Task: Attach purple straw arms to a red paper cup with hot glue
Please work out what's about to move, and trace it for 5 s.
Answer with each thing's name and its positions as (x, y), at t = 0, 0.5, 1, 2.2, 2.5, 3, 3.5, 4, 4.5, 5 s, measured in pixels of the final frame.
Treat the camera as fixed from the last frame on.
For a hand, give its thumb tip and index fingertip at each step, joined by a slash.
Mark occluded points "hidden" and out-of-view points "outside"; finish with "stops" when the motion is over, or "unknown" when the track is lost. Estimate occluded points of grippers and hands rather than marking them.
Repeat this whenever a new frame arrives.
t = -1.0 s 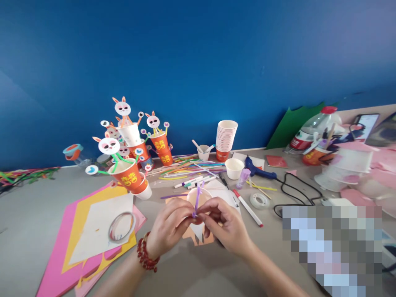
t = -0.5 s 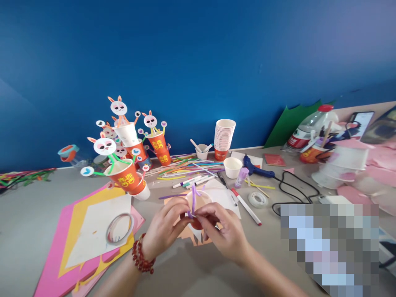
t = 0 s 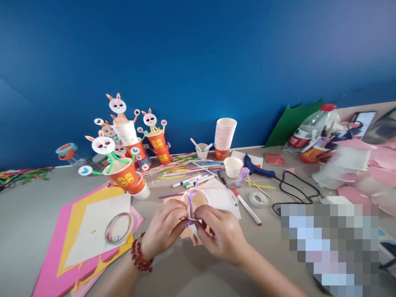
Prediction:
red paper cup with purple straw arms: (196, 209) (195, 208) (199, 212) (196, 228) (196, 230) (196, 224) (201, 229) stops
blue hot glue gun: (256, 170) (256, 170) (256, 170) (253, 162) (266, 154) (332, 182) (269, 266) (248, 265) stops
left hand: (185, 220)/(188, 218) (186, 219)/(190, 217) (188, 219)/(188, 217) (187, 224)/(185, 221) (188, 226)/(187, 223) (187, 226)/(188, 223) (196, 240)/(197, 235) (198, 242)/(201, 236) stops
right hand: (200, 223)/(196, 224) (200, 222)/(195, 224) (200, 223)/(191, 214) (254, 166)/(254, 161) (265, 159)/(264, 156) (318, 190)/(310, 190) (266, 272)/(257, 263) (255, 272)/(249, 263) (249, 271)/(251, 263) (249, 264)/(251, 261)

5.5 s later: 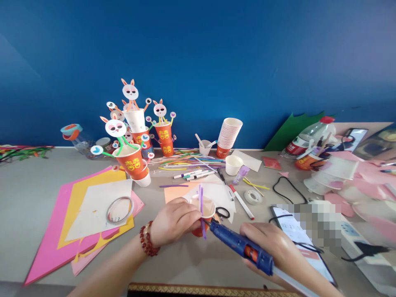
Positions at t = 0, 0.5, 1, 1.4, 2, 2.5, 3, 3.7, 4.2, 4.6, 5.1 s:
red paper cup with purple straw arms: (203, 216) (202, 215) (202, 216) (204, 211) (206, 208) (205, 207) (204, 205) (198, 210) (197, 210) (197, 213) (198, 215)
blue hot glue gun: (242, 247) (240, 245) (258, 240) (293, 207) (276, 172) (259, 167) (262, 170) stops
left hand: (202, 223)/(204, 218) (201, 222)/(202, 217) (199, 221)/(201, 219) (199, 218)/(198, 214) (196, 215)/(197, 215) (196, 215)/(198, 214) (194, 217)/(197, 214) (185, 218)/(185, 213) (184, 216)/(182, 211) (181, 209)/(179, 207) (181, 210)/(179, 208)
right hand: (242, 249)/(246, 245) (242, 247)/(245, 244) (245, 241)/(246, 245) (272, 208)/(264, 207) (276, 179)/(279, 174) (262, 173)/(261, 167) (268, 182)/(266, 180) (212, 199)/(199, 200) (195, 218)/(188, 200) (196, 217)/(188, 201) (203, 211)/(189, 201)

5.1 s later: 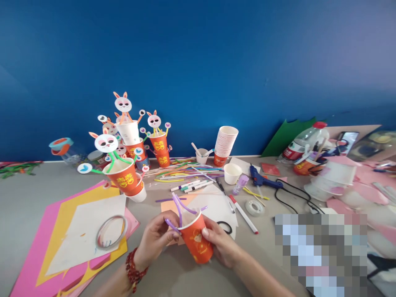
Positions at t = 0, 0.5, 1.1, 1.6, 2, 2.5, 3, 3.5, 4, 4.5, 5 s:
left hand: (178, 231)/(176, 229) (180, 234)/(177, 233) (180, 235)/(177, 232) (182, 236)/(181, 232) (186, 241)/(184, 236) (188, 240)/(184, 238) (187, 240)/(185, 240) (188, 240)/(187, 238) (187, 238)/(185, 237) stops
right hand: (202, 232)/(187, 220) (200, 237)/(188, 226) (199, 237)/(186, 230) (202, 235)/(200, 231) (196, 242)/(188, 233) (195, 242)/(188, 238) (197, 242)/(189, 240) (197, 246)/(191, 239) (200, 245)/(194, 233) (203, 237)/(198, 222) (222, 203)/(216, 199)

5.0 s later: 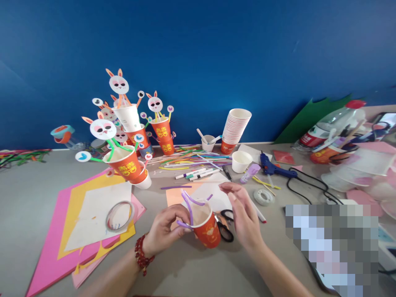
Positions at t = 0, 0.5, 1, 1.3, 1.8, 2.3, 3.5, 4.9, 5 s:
red paper cup with purple straw arms: (205, 225) (202, 219) (201, 220) (200, 227) (200, 218) (200, 213) (188, 217) (183, 217) (183, 216)
left hand: (191, 227)/(188, 226) (190, 236)/(196, 234) (186, 231)/(189, 229) (181, 230)/(182, 226) (180, 210)/(179, 211) (191, 240)/(184, 198) (187, 225)/(184, 197) (194, 228)/(182, 198) (192, 227)/(181, 198)
right hand: (230, 194)/(223, 189) (216, 197)/(212, 200) (213, 207)/(202, 206) (210, 230)/(196, 206) (205, 233)/(203, 203) (194, 223)/(209, 200) (207, 236)/(203, 227) (196, 244)/(198, 232) (207, 239)/(202, 223)

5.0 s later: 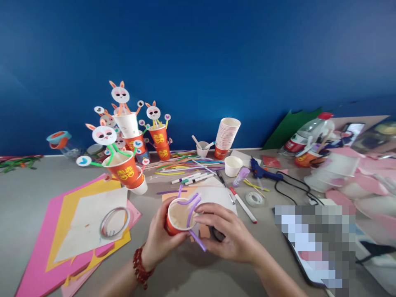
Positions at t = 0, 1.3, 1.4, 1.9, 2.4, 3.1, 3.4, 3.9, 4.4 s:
blue hot glue gun: (263, 172) (270, 163) (277, 161) (274, 219) (235, 244) (230, 244) stops
right hand: (202, 238)/(196, 222) (280, 158)/(268, 166) (276, 156)/(272, 164) (260, 221)/(253, 222) (229, 246)/(242, 252) (229, 247)/(237, 249) (228, 249)/(236, 249) (229, 249)/(233, 248) (229, 247)/(236, 248)

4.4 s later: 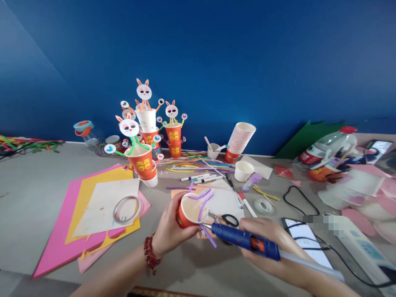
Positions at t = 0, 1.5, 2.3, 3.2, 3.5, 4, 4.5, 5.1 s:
blue hot glue gun: (245, 240) (270, 249) (267, 175) (271, 179) stops
right hand: (240, 245)/(248, 247) (254, 252)/(256, 252) (277, 181)/(271, 176) (206, 228)/(202, 221) (209, 228)/(205, 221) (210, 231)/(206, 225) (210, 233)/(207, 227) (210, 233)/(207, 230)

